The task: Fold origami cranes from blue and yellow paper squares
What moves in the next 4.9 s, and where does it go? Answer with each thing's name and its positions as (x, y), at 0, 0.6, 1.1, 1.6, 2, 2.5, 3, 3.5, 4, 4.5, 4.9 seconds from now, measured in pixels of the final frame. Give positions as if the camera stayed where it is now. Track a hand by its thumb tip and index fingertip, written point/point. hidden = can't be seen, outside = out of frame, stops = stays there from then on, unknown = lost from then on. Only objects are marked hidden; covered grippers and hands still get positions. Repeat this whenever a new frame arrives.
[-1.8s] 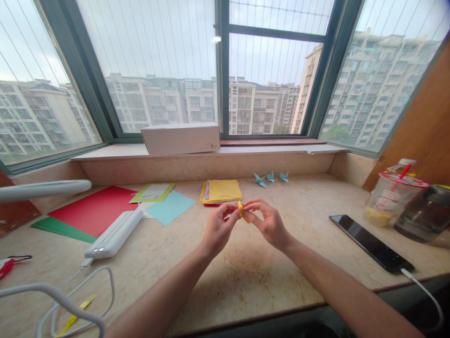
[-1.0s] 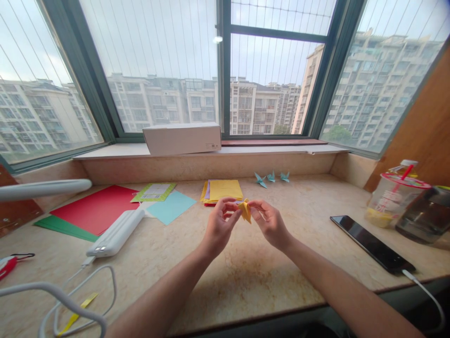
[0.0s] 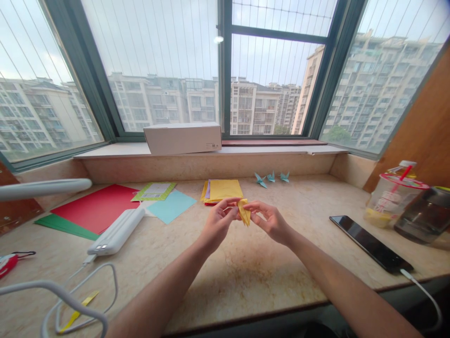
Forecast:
yellow origami crane: (244, 211) (242, 215) (243, 208) (243, 204) (244, 204) (244, 204) (244, 208) (245, 207) (241, 211) (243, 217) (243, 222)
left hand: (241, 208)/(241, 201) (244, 213)/(242, 213) (243, 211)/(241, 211) (242, 210)/(237, 207) (243, 211)/(239, 200) (243, 212)/(241, 201) (243, 210)/(243, 209) (245, 210)/(241, 201) (245, 210)/(244, 212) (248, 214)/(248, 224) (250, 215)/(248, 222)
right hand: (251, 216)/(244, 210) (248, 215)/(247, 212) (248, 212)/(245, 210) (249, 212)/(248, 210) (250, 210)/(251, 201) (250, 211)/(250, 197) (251, 213)/(249, 207) (250, 215)/(248, 213) (246, 216)/(248, 206) (252, 211)/(248, 205) (250, 214)/(248, 214)

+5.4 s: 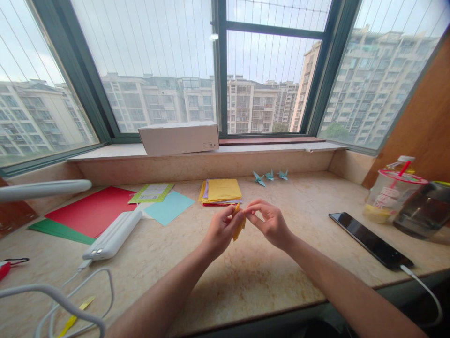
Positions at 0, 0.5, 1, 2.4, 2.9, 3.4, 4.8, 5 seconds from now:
yellow origami crane: (240, 223) (239, 220) (238, 218) (242, 209) (240, 210) (246, 209) (248, 207) (242, 206)
left hand: (245, 213)/(244, 220) (242, 213)/(240, 220) (240, 212)/(239, 219) (243, 212)/(247, 204) (245, 215)/(241, 206) (242, 210)/(240, 207) (240, 210)/(237, 208) (237, 206)/(233, 205)
right hand: (247, 216)/(245, 215) (250, 211)/(250, 204) (250, 207)/(247, 207) (245, 209)/(247, 207) (248, 209)/(244, 209) (253, 202)/(251, 201) (256, 200)/(255, 197) (258, 197)/(257, 194)

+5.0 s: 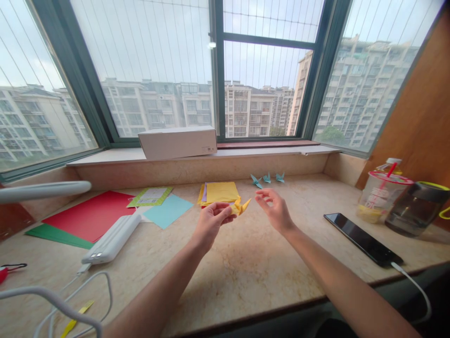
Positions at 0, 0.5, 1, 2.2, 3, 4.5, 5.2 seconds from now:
yellow origami crane: (240, 208) (244, 212) (243, 218) (289, 185) stops
left hand: (235, 208)/(231, 207) (246, 218)/(240, 210) (235, 215)/(236, 219) (229, 216)/(228, 222) (229, 217)/(229, 223) (207, 201)/(207, 188) (218, 201)/(218, 202)
right hand: (255, 199)/(254, 196) (249, 203)/(250, 194) (247, 211)/(245, 209) (289, 179)/(289, 176) (300, 177)/(296, 175) (246, 216)/(239, 215) (249, 216)/(240, 213)

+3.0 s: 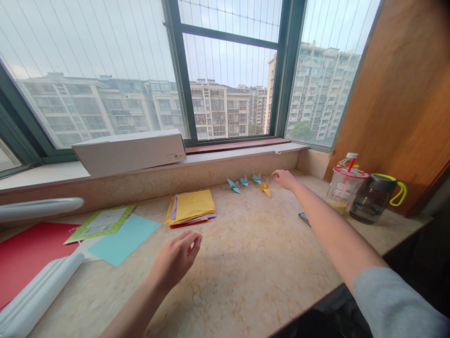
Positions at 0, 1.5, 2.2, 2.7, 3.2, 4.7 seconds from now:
creased yellow paper square: (194, 205) (194, 205) (192, 202) (201, 211) (215, 229) (204, 235)
left hand: (200, 240)/(202, 245) (172, 224)/(172, 208) (191, 217)/(190, 219) (192, 229)/(196, 228) (195, 245)/(199, 231) (183, 239)/(177, 221)
right hand: (275, 178)/(271, 176) (221, 233)/(213, 233) (223, 234)/(213, 231) (214, 232)/(208, 230) (219, 224)/(214, 220) (220, 225)/(220, 214)

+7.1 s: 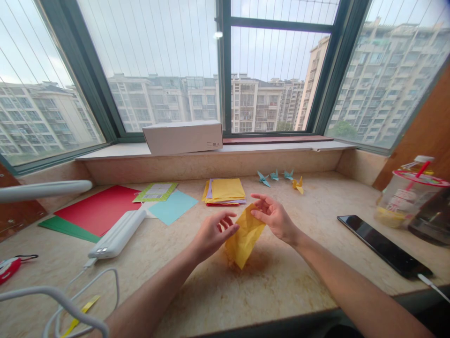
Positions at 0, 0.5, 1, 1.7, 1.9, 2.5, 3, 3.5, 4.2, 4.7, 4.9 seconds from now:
creased yellow paper square: (244, 234) (233, 204) (243, 205) (231, 211) (228, 207) (232, 212) (233, 211) (240, 219) (240, 211) (236, 211) (234, 212)
left hand: (239, 225)/(238, 219) (234, 215)/(232, 210) (234, 214)/(238, 220) (233, 214)/(235, 219) (236, 217)/(240, 220) (241, 223)/(243, 222) (241, 220)/(242, 225) (233, 214)/(234, 209) (244, 224)/(242, 217) (238, 218)/(238, 220) (237, 217)/(237, 215)
right hand: (252, 212)/(252, 196) (253, 212)/(248, 195) (255, 209)/(260, 187) (247, 224)/(241, 218) (250, 214)/(246, 217) (248, 221)/(244, 221) (251, 211)/(248, 207) (260, 215)/(251, 209) (249, 213)/(246, 208) (247, 218)/(242, 218) (243, 229)/(239, 216)

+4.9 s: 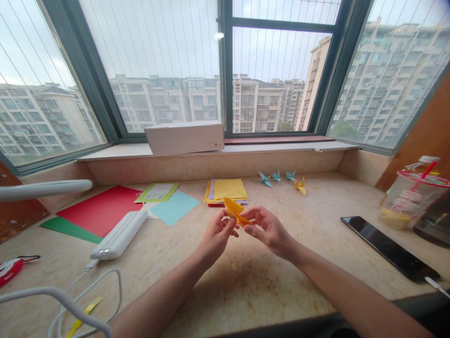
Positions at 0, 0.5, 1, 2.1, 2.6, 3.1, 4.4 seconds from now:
creased yellow paper square: (237, 213) (242, 224) (242, 224) (234, 213) (236, 206) (239, 206) (234, 205)
left hand: (240, 218)/(240, 215) (241, 220)/(235, 219) (243, 222)/(240, 222) (243, 210)/(239, 198) (234, 208)/(237, 197) (236, 202)/(238, 195) (232, 199)/(227, 199)
right hand: (247, 230)/(242, 216) (244, 228)/(233, 221) (244, 228)/(235, 219) (239, 213)/(230, 205) (241, 204)/(238, 200) (241, 204)/(243, 193) (240, 205)/(238, 196)

